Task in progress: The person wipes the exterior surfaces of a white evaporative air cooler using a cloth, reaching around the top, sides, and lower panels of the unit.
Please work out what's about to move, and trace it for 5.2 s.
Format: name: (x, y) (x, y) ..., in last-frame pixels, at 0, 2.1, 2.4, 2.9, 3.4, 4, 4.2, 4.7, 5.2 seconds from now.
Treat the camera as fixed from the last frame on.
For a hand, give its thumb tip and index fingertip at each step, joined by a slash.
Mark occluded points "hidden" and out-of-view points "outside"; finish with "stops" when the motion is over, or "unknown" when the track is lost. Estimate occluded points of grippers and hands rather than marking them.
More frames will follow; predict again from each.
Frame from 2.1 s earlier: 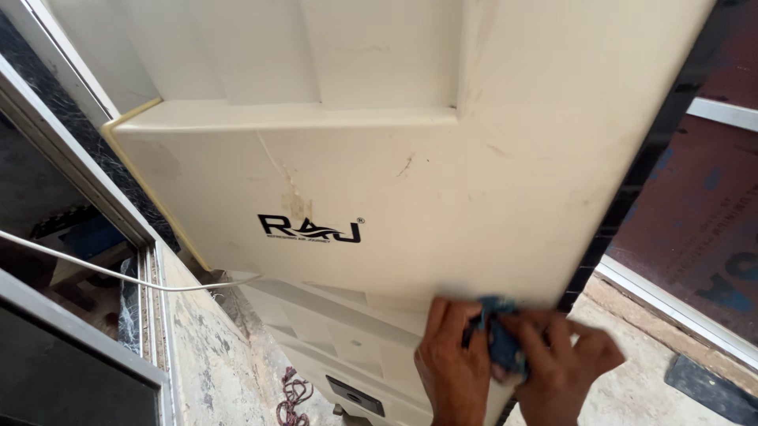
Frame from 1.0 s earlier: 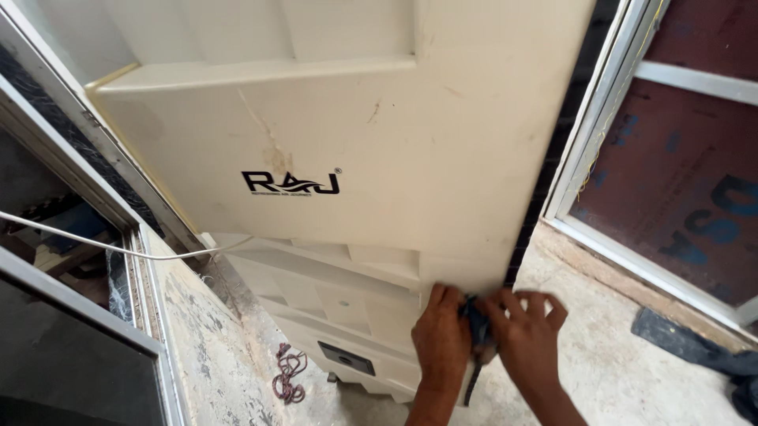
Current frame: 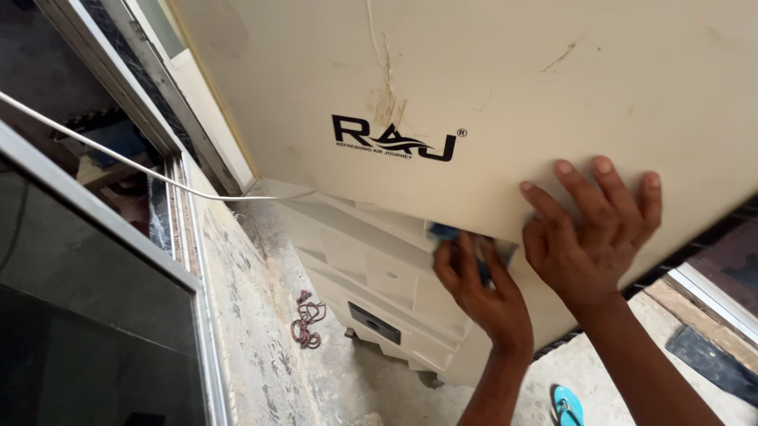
blue floral cloth: (471, 246) (277, 157) (356, 204) (294, 209) (321, 215) (317, 215) (314, 190) (239, 197) (327, 229)
left hand: (485, 247)/(468, 226) (293, 182)/(294, 169) (350, 196)/(338, 195) (299, 204)/(296, 203) (322, 210)/(310, 204) (317, 221)/(309, 206) (311, 209)/(306, 192) (255, 198)/(238, 194) (351, 246)/(340, 222)
right hand: (552, 207)/(535, 188) (465, 241)/(470, 225) (471, 239)/(472, 229) (464, 254)/(463, 245) (475, 253)/(474, 246) (400, 232)/(400, 228) (386, 221)/(380, 207) (407, 240)/(405, 224) (422, 265)/(415, 255)

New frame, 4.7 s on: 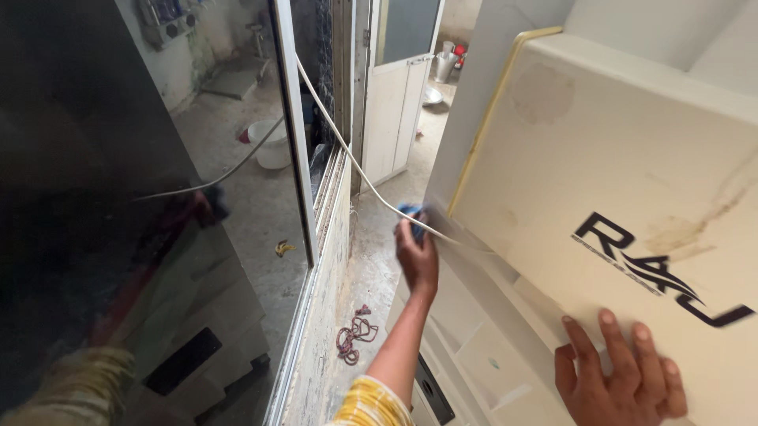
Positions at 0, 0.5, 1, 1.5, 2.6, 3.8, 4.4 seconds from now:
blue floral cloth: (413, 220) (479, 285) (509, 293) (566, 363) outside (553, 366) (548, 383)
left hand: (426, 227)/(413, 217) (494, 312)/(495, 286) (532, 326)/(533, 305) (614, 411)/(612, 401) (554, 416)/(553, 412) (557, 362)/(554, 328) (626, 414)/(621, 391)
right hand: (571, 342)/(576, 327) (572, 372)/(569, 359) outside/(625, 392) outside/(637, 397) outside outside outside

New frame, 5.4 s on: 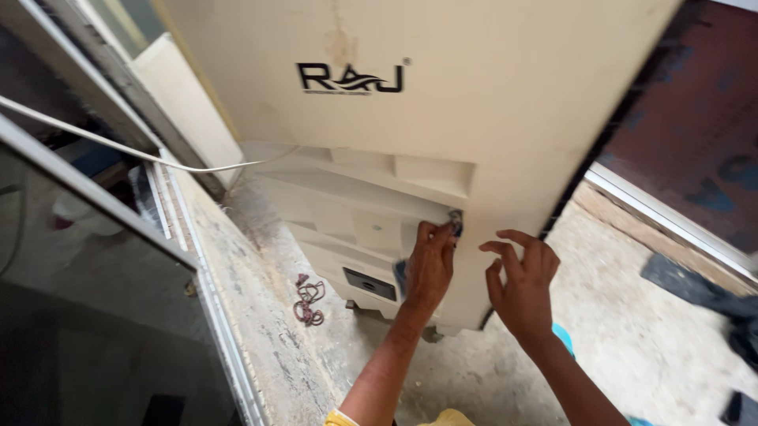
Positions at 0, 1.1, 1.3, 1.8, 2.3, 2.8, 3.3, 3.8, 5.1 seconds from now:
blue floral cloth: (434, 243) (420, 281) (374, 242) (350, 182) (354, 204) (357, 224) (351, 201) (441, 238) (410, 260)
left hand: (447, 239)/(449, 224) (423, 295)/(404, 271) (371, 248)/(357, 235) (354, 183)/(343, 173) (547, 296)/(545, 274) (364, 235)/(342, 222) (353, 211)/(338, 201) (444, 247)/(440, 226) (373, 260)/(372, 251)
right hand: (499, 264)/(487, 247) (432, 266)/(425, 281) (438, 257)/(438, 242) (487, 234)/(509, 205) (513, 240)/(520, 206) (474, 227)/(475, 221) (470, 229)/(471, 224) (461, 228)/(464, 223) (442, 252)/(439, 247)

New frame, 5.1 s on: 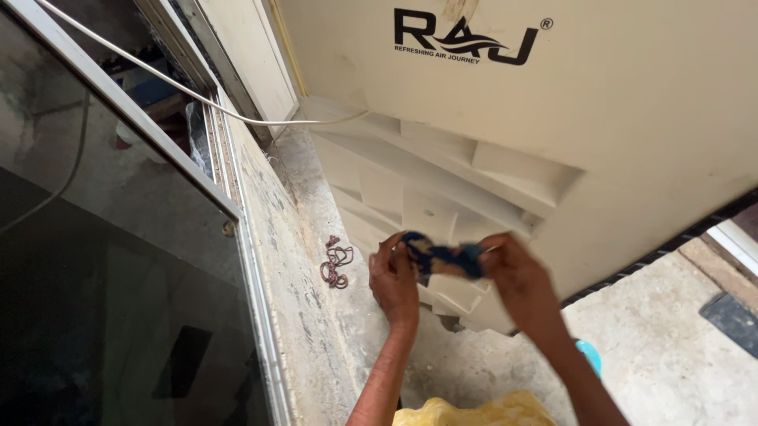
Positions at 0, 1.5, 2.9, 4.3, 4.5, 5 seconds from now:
blue floral cloth: (443, 257) (471, 290) (371, 265) (388, 209) (396, 207) (414, 242)
left hand: (402, 247)/(403, 237) (478, 294)/(467, 279) (365, 257)/(360, 254) (391, 202)/(380, 194) (400, 208)/(389, 200) (399, 232)/(390, 228)
right hand: (483, 258)/(480, 251) (638, 199)/(645, 185) (472, 296)/(462, 283) (424, 270)/(414, 265) (430, 282)/(427, 280) (430, 289)/(431, 286)

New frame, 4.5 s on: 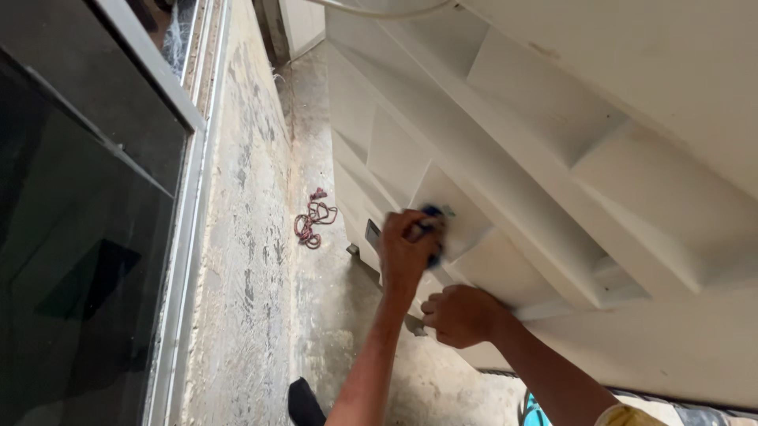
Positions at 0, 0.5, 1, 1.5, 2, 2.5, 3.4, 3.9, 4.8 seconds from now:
blue floral cloth: (429, 231) (434, 276) (433, 268) (371, 200) (388, 228) (400, 172) (355, 216) (363, 182) (348, 139)
left hand: (433, 234)/(423, 219) (419, 257)/(409, 249) (432, 283)/(441, 267) (387, 203)/(374, 192) (389, 222)/(381, 207) (410, 191)/(416, 172) (337, 208)/(334, 201) (361, 198)/(360, 168) (349, 131)/(343, 126)
right hand: (441, 332)/(437, 327) (436, 338)/(438, 332) (436, 331)/(442, 326) (435, 339)/(438, 331) (430, 340)/(432, 329) (430, 331)/(434, 324) (395, 277)/(384, 261) (377, 260)/(363, 238) (375, 263)/(370, 253)

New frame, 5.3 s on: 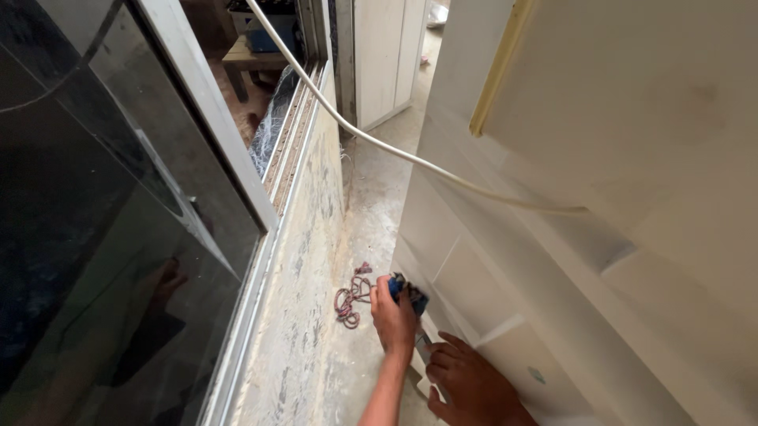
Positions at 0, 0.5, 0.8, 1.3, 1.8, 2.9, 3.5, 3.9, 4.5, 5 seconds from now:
blue floral cloth: (406, 295) (440, 269) (428, 278) (408, 244) (367, 219) outside (493, 425) (421, 309) (467, 377) (459, 336)
left hand: (406, 284)/(398, 277) (445, 260)/(438, 260) (416, 280)/(418, 265) (404, 249)/(402, 230) (352, 217)/(349, 208) outside (496, 415)/(499, 406) (417, 307)/(419, 294) (499, 410)/(503, 390) (451, 353)/(460, 336)
right hand: (435, 394)/(436, 383) (429, 384)/(417, 356) (433, 380)/(435, 370) (431, 369)/(428, 356) (445, 381)/(445, 365) outside outside (459, 409)/(475, 370) outside outside/(510, 397)

